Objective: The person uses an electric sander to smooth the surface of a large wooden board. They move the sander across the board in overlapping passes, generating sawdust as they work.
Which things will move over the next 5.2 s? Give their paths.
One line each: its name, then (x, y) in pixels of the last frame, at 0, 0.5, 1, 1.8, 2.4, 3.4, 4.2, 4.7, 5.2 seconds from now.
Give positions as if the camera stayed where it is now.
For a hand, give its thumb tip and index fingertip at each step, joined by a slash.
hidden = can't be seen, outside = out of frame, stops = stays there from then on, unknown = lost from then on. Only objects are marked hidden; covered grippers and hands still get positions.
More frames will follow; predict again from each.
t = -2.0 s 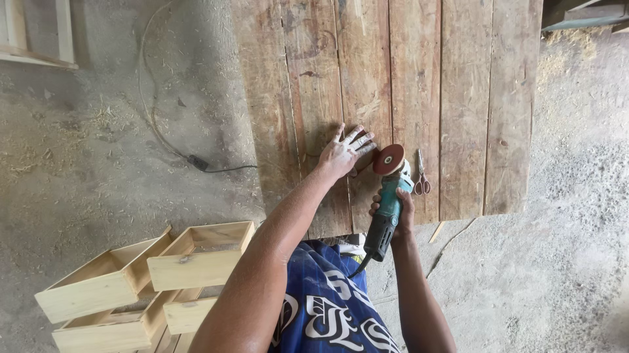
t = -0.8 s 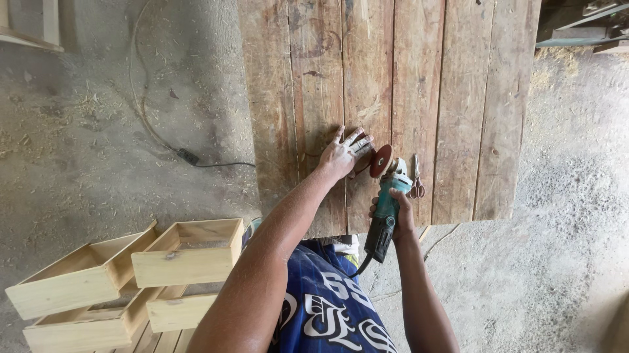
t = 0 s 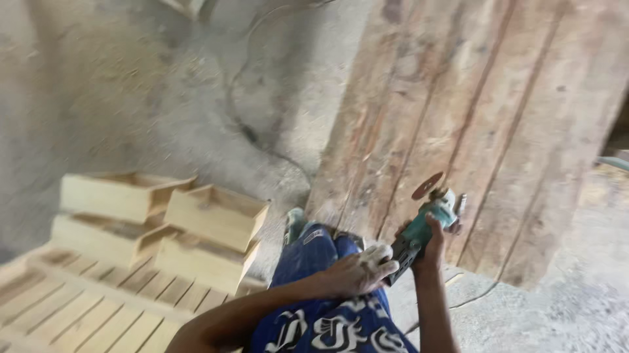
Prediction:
teal electric angle sander: (420, 230) (359, 210) (278, 133) outside outside outside outside outside outside
left hand: (386, 286)/(396, 262) (349, 273)/(350, 259) (244, 182)/(252, 156) outside outside outside outside outside outside
right hand: (431, 215)/(419, 209) (370, 185)/(358, 190) (305, 119)/(293, 132) outside outside outside outside outside outside

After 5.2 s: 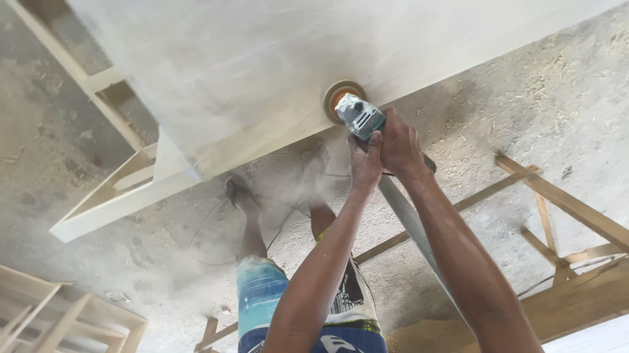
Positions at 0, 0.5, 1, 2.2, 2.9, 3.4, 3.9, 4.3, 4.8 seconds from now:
teal electric angle sander: (371, 126) (448, 81) (247, 162) (563, 42) outside (567, 35) outside outside (402, 90)
left hand: (379, 132)/(365, 125) (459, 86)/(426, 89) (244, 170)/(249, 159) (429, 31)/outside (363, 13)/outside (341, 18)/outside (351, 17)/outside (326, 16)/outside (336, 106)/(317, 95)
right hand: (363, 134)/(380, 119) (439, 82)/(454, 77) (248, 165)/(260, 148) (542, 58)/(575, 38) outside (554, 54)/(580, 28) outside (609, 17)/outside (388, 103)/(414, 81)

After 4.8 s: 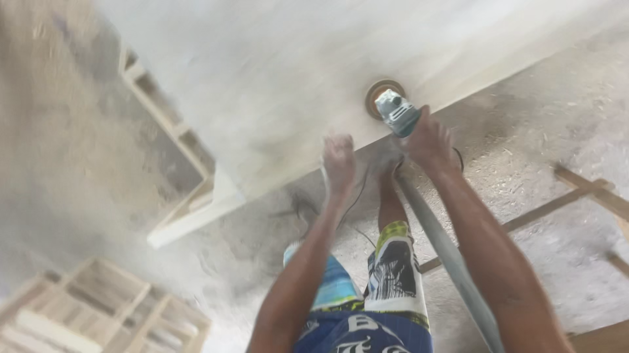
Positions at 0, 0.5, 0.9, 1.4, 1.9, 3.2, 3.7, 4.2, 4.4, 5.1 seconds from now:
teal electric angle sander: (406, 121) (272, 195) (282, 177) (379, 132) (476, 88) (364, 119) (455, 79) (256, 165) (246, 159) (338, 114)
left hand: (349, 139)/(335, 130) (267, 203)/(280, 200) (277, 186)/(287, 178) (377, 140)/(372, 139) (485, 84)/(456, 98) (363, 124)/(364, 124) (461, 70)/(437, 86) (251, 171)/(263, 165) (243, 169)/(256, 158) (335, 117)/(338, 117)
right hand: (394, 133)/(417, 112) (268, 198)/(282, 190) (278, 183)/(293, 171) (382, 132)/(394, 128) (470, 90)/(484, 90) (368, 123)/(381, 118) (444, 80)/(463, 77) (254, 171)/(270, 159) (247, 165)/(259, 150) (341, 114)/(351, 104)

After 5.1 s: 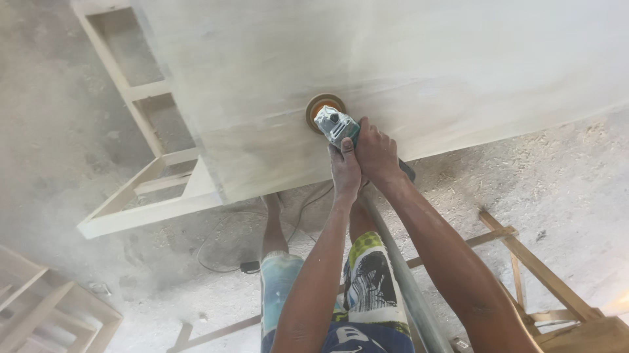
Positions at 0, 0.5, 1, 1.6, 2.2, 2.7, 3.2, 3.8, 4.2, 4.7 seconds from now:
teal electric angle sander: (347, 134) (440, 116) (257, 137) (279, 132) (386, 113) (415, 98) (217, 140) (337, 114) (390, 99) (441, 87)
left hand: (347, 139)/(341, 135) (448, 116)/(426, 120) (251, 147)/(262, 139) (274, 139)/(277, 129) (389, 120)/(378, 115) (423, 97)/(397, 109) (209, 148)/(227, 141) (336, 118)/(329, 114) (393, 102)/(381, 104) (452, 83)/(426, 90)
right hand: (351, 137)/(362, 129) (440, 121)/(449, 120) (256, 145)/(274, 137) (274, 140)/(295, 121) (391, 116)/(400, 115) (415, 99)/(424, 103) (213, 148)/(237, 131) (337, 117)/(355, 109) (391, 105)/(409, 98) (445, 91)/(454, 91)

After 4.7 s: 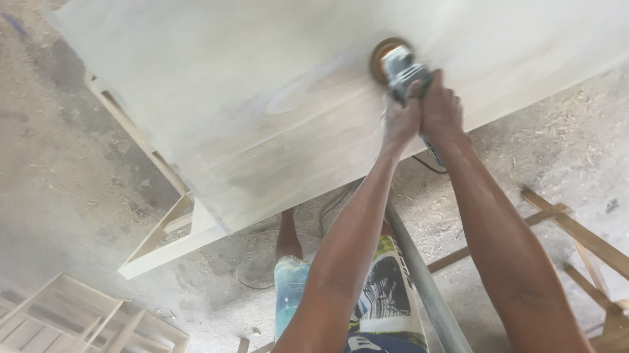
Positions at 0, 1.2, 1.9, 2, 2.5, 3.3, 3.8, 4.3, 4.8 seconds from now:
teal electric angle sander: (411, 84) (282, 120) (376, 73) (392, 68) (281, 96) (274, 97) (358, 54) (323, 67) (165, 138)
left hand: (415, 80)/(400, 89) (281, 127)/(285, 123) (379, 78)/(372, 84) (398, 71)/(385, 76) (279, 95)/(289, 98) (273, 102)/(280, 100) (365, 56)/(358, 64) (320, 59)/(318, 83) (151, 146)/(179, 138)
right hand: (416, 88)/(427, 84) (283, 125)/(300, 113) (383, 79)/(395, 72) (403, 72)/(414, 67) (287, 106)/(306, 82) (273, 100)/(290, 84) (370, 58)/(382, 46) (313, 72)/(342, 61) (163, 154)/(174, 123)

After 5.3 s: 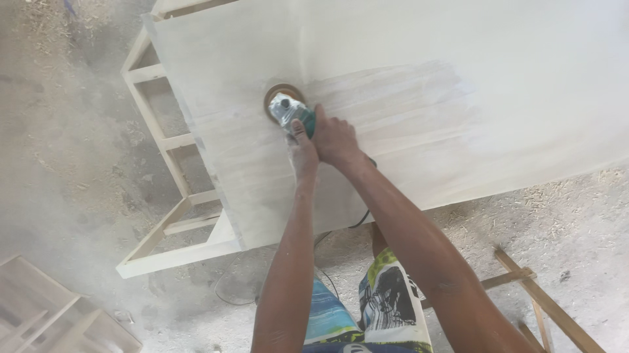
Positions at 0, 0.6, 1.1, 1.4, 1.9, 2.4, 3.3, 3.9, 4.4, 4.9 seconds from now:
teal electric angle sander: (299, 120) (390, 94) (437, 90) (281, 116) (239, 104) (327, 80) (348, 81) (258, 99) (352, 78) (421, 68)
left hand: (295, 122)/(294, 123) (393, 93)/(380, 100) (449, 83)/(419, 100) (280, 114)/(286, 124) (230, 105)/(238, 107) (324, 78)/(323, 90) (331, 86)/(319, 94) (251, 103)/(253, 104) (352, 81)/(346, 91) (430, 69)/(410, 81)
right hand: (295, 131)/(318, 119) (389, 97)/(409, 95) (418, 94)/(437, 90) (280, 124)/(301, 110) (237, 116)/(259, 99) (321, 89)/(346, 80) (342, 82)/(366, 83) (253, 114)/(277, 97) (346, 91)/(372, 81) (420, 83)/(439, 75)

